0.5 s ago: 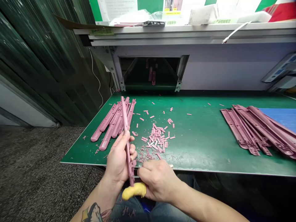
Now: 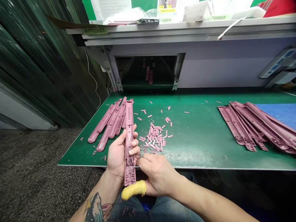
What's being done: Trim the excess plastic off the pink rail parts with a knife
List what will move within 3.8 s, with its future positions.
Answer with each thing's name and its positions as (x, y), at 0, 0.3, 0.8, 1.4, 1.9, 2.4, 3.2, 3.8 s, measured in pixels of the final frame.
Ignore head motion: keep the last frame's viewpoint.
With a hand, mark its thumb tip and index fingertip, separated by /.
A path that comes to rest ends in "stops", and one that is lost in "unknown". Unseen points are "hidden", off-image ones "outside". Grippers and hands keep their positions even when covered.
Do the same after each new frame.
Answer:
pink plastic rail: (130, 143) (129, 141) (132, 138) (132, 139) (137, 140) (172, 121) (203, 113) hidden
trimming knife: (144, 166) (144, 187) (148, 177) (150, 172) (152, 157) (189, 128) (218, 119) (207, 127)
left hand: (128, 131)/(135, 126) (127, 131)/(136, 124) (135, 130)/(132, 127) (136, 130)/(135, 125) (143, 133)/(141, 125) (169, 158)/(166, 152) (173, 142)/(169, 151) (143, 102)/(140, 101)
right hand: (128, 197)/(143, 174) (136, 200)/(142, 195) (137, 181)/(145, 181) (151, 184)/(144, 172) (155, 163)/(153, 153) (171, 125)/(172, 128) (201, 118)/(200, 121) (211, 132)/(201, 124)

